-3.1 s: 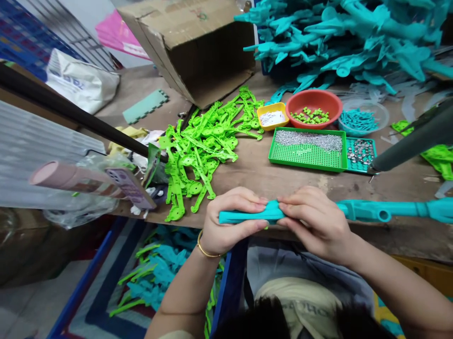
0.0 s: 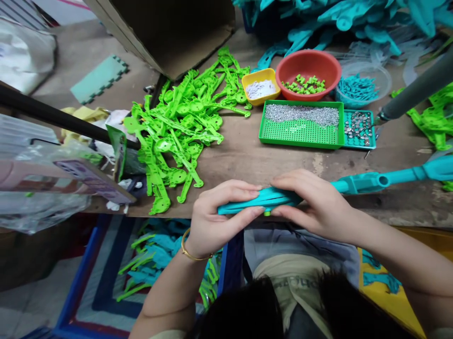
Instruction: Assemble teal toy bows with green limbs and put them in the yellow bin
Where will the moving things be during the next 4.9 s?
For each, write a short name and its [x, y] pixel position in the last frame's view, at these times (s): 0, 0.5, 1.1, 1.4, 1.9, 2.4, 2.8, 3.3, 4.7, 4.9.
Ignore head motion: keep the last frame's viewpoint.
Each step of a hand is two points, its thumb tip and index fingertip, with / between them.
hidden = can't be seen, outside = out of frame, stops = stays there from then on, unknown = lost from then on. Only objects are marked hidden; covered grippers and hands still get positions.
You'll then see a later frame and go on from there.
teal toy bow with green limbs: [345, 186] [352, 194] [358, 198] [357, 194] [355, 197] [354, 197] [354, 201] [349, 219] [338, 204] [342, 200]
left hand: [261, 213]/[262, 200] [266, 235]/[268, 206] [263, 236]/[269, 209] [265, 234]/[265, 203] [256, 224]/[268, 204] [220, 193]/[218, 180] [273, 237]/[265, 245] [290, 255]/[277, 253] [271, 215]/[274, 214] [262, 213]/[265, 213]
right hand: [275, 216]/[271, 189] [287, 230]/[280, 204] [294, 233]/[284, 205] [292, 227]/[283, 200] [287, 245]/[282, 190] [304, 206]/[295, 186] [304, 205]/[296, 185] [251, 221]/[263, 203] [251, 199]/[260, 176] [290, 225]/[281, 172]

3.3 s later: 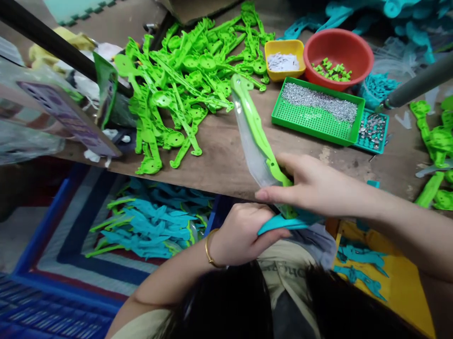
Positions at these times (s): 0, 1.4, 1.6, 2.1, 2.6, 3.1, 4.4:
teal toy bow with green limbs: [361, 207] [349, 193] [356, 189] outside outside outside outside
left hand: [289, 234]/[273, 231] [274, 194]/[274, 195] [268, 189]/[268, 191] [319, 163]/[322, 144] [306, 181]/[289, 162] [307, 187]/[304, 163] [372, 164]/[340, 153]
right hand: [257, 193]/[270, 180] [258, 173]/[267, 154] [290, 208]/[295, 151] [365, 196]/[346, 138] [342, 194]/[351, 143] [338, 200]/[352, 142] [448, 134]/[416, 89]

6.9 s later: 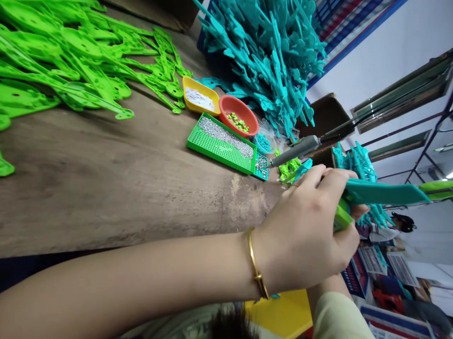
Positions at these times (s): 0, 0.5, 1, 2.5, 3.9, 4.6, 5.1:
teal toy bow with green limbs: [347, 188] [346, 189] [347, 197] [277, 172] [337, 177] [382, 217] [390, 238]
left hand: [356, 220]/[367, 186] [351, 219]/[353, 181] [340, 220]/[351, 190] [249, 192]/[241, 177] [310, 214]/[309, 178] [366, 262]/[372, 227] [367, 281]/[388, 254]

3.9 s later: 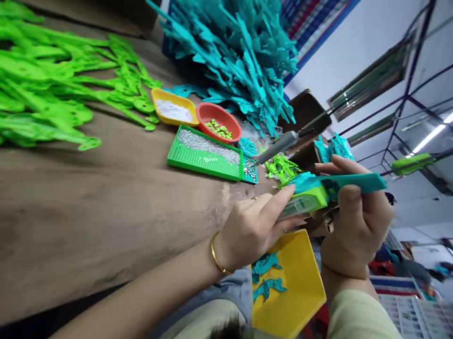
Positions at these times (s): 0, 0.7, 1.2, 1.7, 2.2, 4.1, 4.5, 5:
teal toy bow with green limbs: [319, 186] [360, 213] [369, 229] [385, 239] [390, 237] [238, 214] [239, 222] [235, 231]
gray electric screwdriver: [279, 148] [279, 148] [279, 148] [279, 148] [279, 148] [253, 160] [247, 189] [243, 192]
left hand: [299, 222]/[295, 188] [351, 256]/[353, 223] [354, 270]/[368, 244] [363, 281]/[384, 254] [358, 263]/[386, 239] [165, 238]/[170, 244] [161, 243]/[170, 244] [164, 240]/[168, 246]
right hand: [353, 193]/[345, 160] [382, 245]/[406, 213] [394, 261]/[417, 241] [414, 273]/[443, 263] [391, 262]/[394, 226] [283, 174]/[242, 141] [227, 222]/[210, 191] [174, 241]/[178, 200]

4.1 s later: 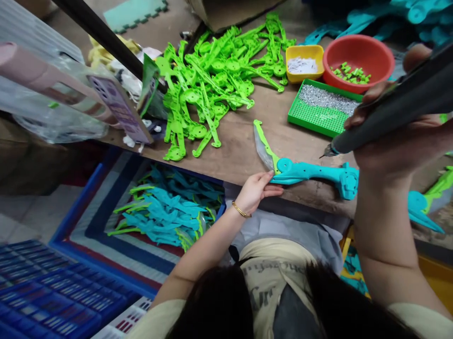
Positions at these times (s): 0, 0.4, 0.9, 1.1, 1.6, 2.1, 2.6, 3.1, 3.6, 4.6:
teal toy bow with green limbs: [343, 177] [341, 185] [333, 191] [333, 192] [335, 192] [334, 190] [319, 175] [344, 177] [343, 176] [334, 170]
gray electric screwdriver: [400, 105] [349, 156] [332, 159] [320, 161] [325, 160] [335, 150] [344, 141] [353, 124] [344, 128] [392, 137]
left hand: [275, 171]/[277, 177] [272, 173]/[277, 177] [274, 171]/[276, 177] [273, 173]/[276, 177] [273, 172]/[276, 177] [275, 172]/[276, 177] [278, 178]/[275, 174] [287, 172]/[275, 159] [291, 171]/[284, 156] [302, 185]/[298, 154]
right hand: outside/[389, 44] [323, 165]/[313, 129] [277, 170]/[285, 139] [277, 174]/[278, 147] [286, 171]/[287, 141] unknown

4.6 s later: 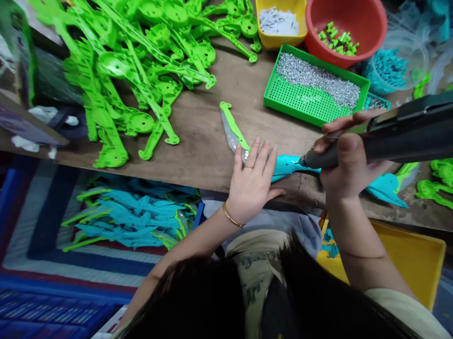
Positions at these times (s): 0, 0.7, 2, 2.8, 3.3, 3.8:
teal toy bow with green limbs: [319, 168] [330, 170] [361, 182] [325, 206] [298, 202] [298, 190]
gray electric screwdriver: [389, 137] [418, 106] stops
left hand: [284, 185]/[279, 150] [255, 175]/[251, 180] [278, 189]/[269, 166] [272, 223]/[265, 217] [270, 233]/[271, 225] [266, 216]/[258, 195]
right hand: [342, 132]/[350, 114] [271, 177]/[273, 153] [283, 181]/[281, 157] [249, 184]/[256, 164] [276, 168]/[279, 157] [266, 161]/[265, 148]

